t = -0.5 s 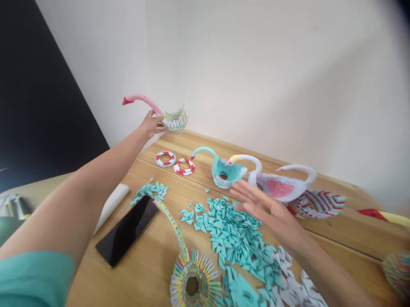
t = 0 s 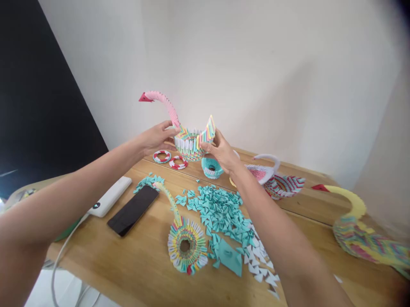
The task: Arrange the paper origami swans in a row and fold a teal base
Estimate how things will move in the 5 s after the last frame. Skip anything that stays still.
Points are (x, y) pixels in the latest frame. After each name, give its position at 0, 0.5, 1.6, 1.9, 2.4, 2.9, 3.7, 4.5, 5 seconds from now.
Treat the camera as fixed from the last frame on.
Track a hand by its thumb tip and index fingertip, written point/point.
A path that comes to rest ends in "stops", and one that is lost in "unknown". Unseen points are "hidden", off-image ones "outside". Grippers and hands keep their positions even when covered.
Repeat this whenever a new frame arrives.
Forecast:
multicolored origami swan with pink neck: (193, 143) (199, 161) (187, 147) (163, 146) (160, 151) (171, 150) (179, 154) stops
left hand: (185, 130)/(184, 128) (196, 166)/(195, 142) (183, 161)/(183, 129) (155, 149)/(153, 129) (156, 156)/(151, 142) (168, 156)/(165, 143) (174, 160)/(176, 145) (169, 159)/(171, 142) (176, 158)/(173, 149)
right hand: (201, 141)/(205, 125) (210, 163)/(209, 151) (195, 153)/(200, 124) (191, 137)/(195, 118) (192, 150)/(189, 139) (197, 147)/(195, 149) (197, 147)/(194, 147) (200, 151)/(196, 140) (189, 168)/(187, 161)

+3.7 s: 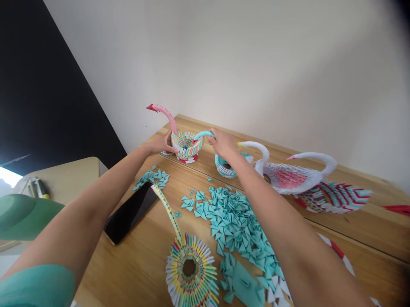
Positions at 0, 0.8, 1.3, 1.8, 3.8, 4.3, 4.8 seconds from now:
multicolored origami swan with pink neck: (186, 146) (183, 146) (185, 146) (188, 146) hidden hidden (194, 150)
red and white paper ring: (188, 158) (188, 158) (188, 159) (190, 158) (193, 165) (195, 164) (197, 163)
left hand: (179, 153)/(183, 134) (173, 152)/(177, 130) (182, 151)/(180, 139) (188, 149)/(182, 139) unknown
right hand: (209, 138)/(206, 138) (214, 145)/(209, 128) (198, 164)/(196, 154) (200, 159)/(200, 151) (193, 164)/(208, 151) (194, 164)/(208, 152) (196, 163)/(202, 154)

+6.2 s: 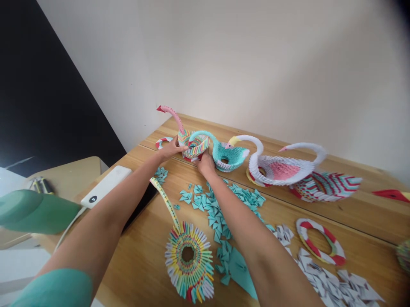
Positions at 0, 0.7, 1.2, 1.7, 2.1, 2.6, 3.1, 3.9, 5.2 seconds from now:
left hand: (189, 148)/(188, 137) (189, 147)/(187, 137) (190, 145)/(188, 136) (190, 146)/(187, 136) (191, 149)/(187, 135) (191, 150)/(187, 134) (194, 150)/(187, 132) (197, 151)/(189, 134) (176, 151)/(171, 137)

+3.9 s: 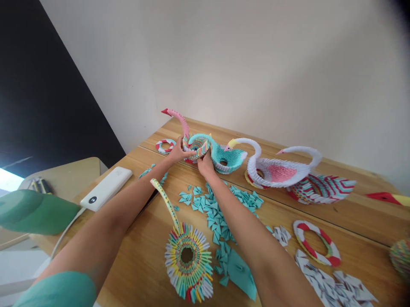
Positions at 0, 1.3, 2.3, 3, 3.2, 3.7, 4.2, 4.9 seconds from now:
multicolored origami swan with pale yellow-green neck: (188, 259) (188, 259) (185, 256) (185, 257) (183, 256) (183, 261) (214, 288) (185, 204)
left hand: (196, 153)/(189, 136) (176, 153)/(171, 139) (172, 296)/(175, 221) (182, 300)/(172, 221) (182, 306)/(167, 219) outside/(155, 195) outside/(185, 199) (187, 238)/(172, 171)
right hand: (198, 157)/(204, 145) (216, 179)/(220, 156) (191, 293)/(212, 231) (186, 287)/(195, 235) (184, 286)/(197, 235) outside/(225, 242) outside/(226, 254) (233, 220)/(218, 181)

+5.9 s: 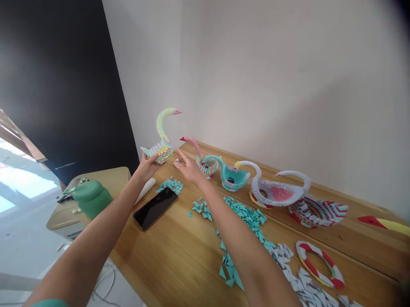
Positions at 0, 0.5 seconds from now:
multicolored origami swan with pale yellow-green neck: (159, 153) (161, 143)
left hand: (159, 154)/(152, 146) (159, 146)/(154, 132)
right hand: (173, 163)/(176, 149) (183, 157)/(186, 145)

